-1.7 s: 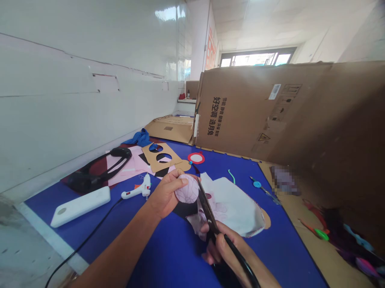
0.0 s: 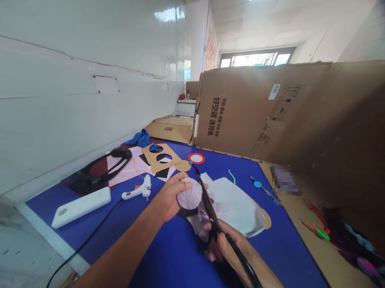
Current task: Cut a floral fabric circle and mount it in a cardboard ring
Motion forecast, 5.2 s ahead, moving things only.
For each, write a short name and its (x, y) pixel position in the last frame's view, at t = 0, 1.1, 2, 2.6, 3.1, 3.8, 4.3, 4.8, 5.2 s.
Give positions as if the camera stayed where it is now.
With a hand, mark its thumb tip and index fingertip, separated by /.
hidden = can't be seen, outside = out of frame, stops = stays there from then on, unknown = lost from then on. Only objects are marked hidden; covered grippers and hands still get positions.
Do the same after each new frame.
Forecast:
black scissors: (215, 226) (231, 205) (233, 210) (232, 222) (227, 225) stops
floral fabric sheet: (233, 208) (214, 219) (216, 216) (218, 210) (222, 208) stops
floral fabric circle: (189, 194) (199, 195) (196, 197) (191, 194) stops
left hand: (194, 185)/(187, 185) (201, 186)/(195, 183) (203, 185)/(198, 184) (200, 183)/(195, 183) (201, 185)/(196, 184) stops
right hand: (218, 233)/(203, 233) (211, 202)/(219, 193) (222, 207)/(216, 205) (226, 222)/(215, 224) (218, 228)/(212, 231) (216, 227)/(211, 232) (217, 228)/(211, 233) (217, 229)/(212, 233) (218, 231)/(213, 235)

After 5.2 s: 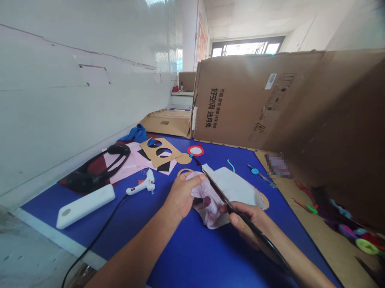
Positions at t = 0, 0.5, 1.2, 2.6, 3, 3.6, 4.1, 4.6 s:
black scissors: (233, 210) (233, 213) (235, 212) (243, 214) (258, 214) (298, 263) (351, 267) outside
floral fabric circle: (197, 185) (196, 185) (197, 185) (198, 186) (190, 177) (185, 173) stops
left hand: (210, 176)/(203, 175) (208, 177)/(200, 176) (209, 178)/(202, 177) (210, 179)/(204, 180) (198, 167)/(193, 168) (190, 164)/(187, 162) stops
right hand: (227, 214)/(220, 219) (227, 214)/(219, 219) (225, 212)/(221, 222) (226, 215)/(222, 224) (230, 215)/(232, 216) (286, 258)/(272, 241) (332, 252)/(323, 241) (250, 203)/(244, 202)

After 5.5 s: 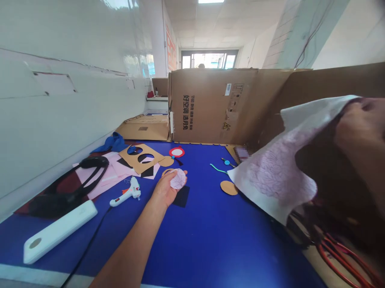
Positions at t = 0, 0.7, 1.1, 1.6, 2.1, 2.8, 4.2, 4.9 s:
floral fabric circle: (177, 179) (201, 197) (205, 197) (206, 201) (207, 208) (208, 211) (207, 217) (207, 217)
left hand: (178, 172)/(178, 170) (207, 188)/(204, 189) (205, 187)/(202, 190) (208, 190)/(203, 194) (204, 201)/(201, 205) (202, 203)/(203, 206) (196, 194)/(196, 192) (167, 161)/(167, 157)

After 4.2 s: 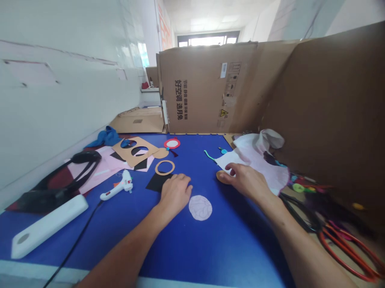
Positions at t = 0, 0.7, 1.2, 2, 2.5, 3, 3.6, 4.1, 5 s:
floral fabric circle: (200, 208) (200, 208) (200, 206) (200, 205) (200, 205) (200, 205) (200, 205) (206, 213) (207, 214)
cardboard disc: (161, 153) (161, 153) (161, 154) (162, 156) (162, 155) (162, 159) (162, 162) (170, 165) (190, 185)
cardboard ring: (165, 167) (165, 167) (165, 167) (165, 167) (165, 167) (165, 170) (166, 172) (169, 173) (185, 195)
left hand: (189, 186)/(190, 183) (160, 153)/(160, 149) unknown
right hand: (225, 173)/(228, 171) (204, 202)/(206, 201) (207, 200)/(209, 202) (207, 200)/(209, 201) (207, 201)/(209, 202) (207, 201)/(208, 201) (207, 200)/(209, 202) (208, 206)/(212, 206) (202, 181)/(201, 174)

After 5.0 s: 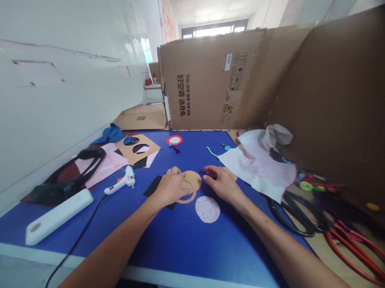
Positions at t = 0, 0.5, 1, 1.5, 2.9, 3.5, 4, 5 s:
floral fabric circle: (208, 210) (208, 210) (208, 210) (208, 210) (200, 177) (199, 176) (188, 165) (182, 164)
cardboard disc: (191, 181) (190, 178) (201, 166) (181, 162) (200, 176) (199, 176) (188, 165) (181, 164)
cardboard ring: (185, 191) (184, 191) (185, 190) (185, 190) (185, 190) (185, 190) (185, 190) (194, 202)
left hand: (191, 191)/(187, 176) (190, 189)/(189, 178) (186, 178)/(184, 159) (178, 163)/(178, 163) (198, 178)/(198, 175) (199, 176)/(198, 174) (185, 166)/(186, 165) (179, 165)/(179, 164)
right hand: (204, 177)/(203, 171) (199, 170)/(202, 164) (208, 166)/(211, 156) (206, 194)/(205, 190) (214, 164)/(214, 160) (204, 173)/(206, 176) (207, 169)/(208, 174) (202, 187)/(200, 190)

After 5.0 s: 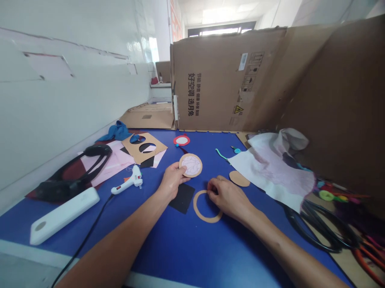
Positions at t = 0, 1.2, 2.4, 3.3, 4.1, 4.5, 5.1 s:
floral fabric circle: (191, 166) (192, 165) (193, 167) (193, 166) (192, 165) (192, 165) (200, 171)
cardboard disc: (191, 166) (191, 165) (192, 167) (192, 166) (191, 165) (191, 165) (199, 171)
cardboard ring: (208, 206) (211, 212) (212, 222) (209, 226) (210, 227) (211, 228) (203, 171)
left hand: (189, 166)/(188, 165) (188, 166)/(189, 165) (191, 167)/(190, 166) (191, 167)/(190, 166) (190, 165)/(189, 165) (188, 166)/(189, 165) (196, 173)/(199, 168)
right hand: (213, 191)/(210, 194) (213, 197)/(212, 197) (212, 205)/(208, 200) (211, 252)/(216, 238) unknown

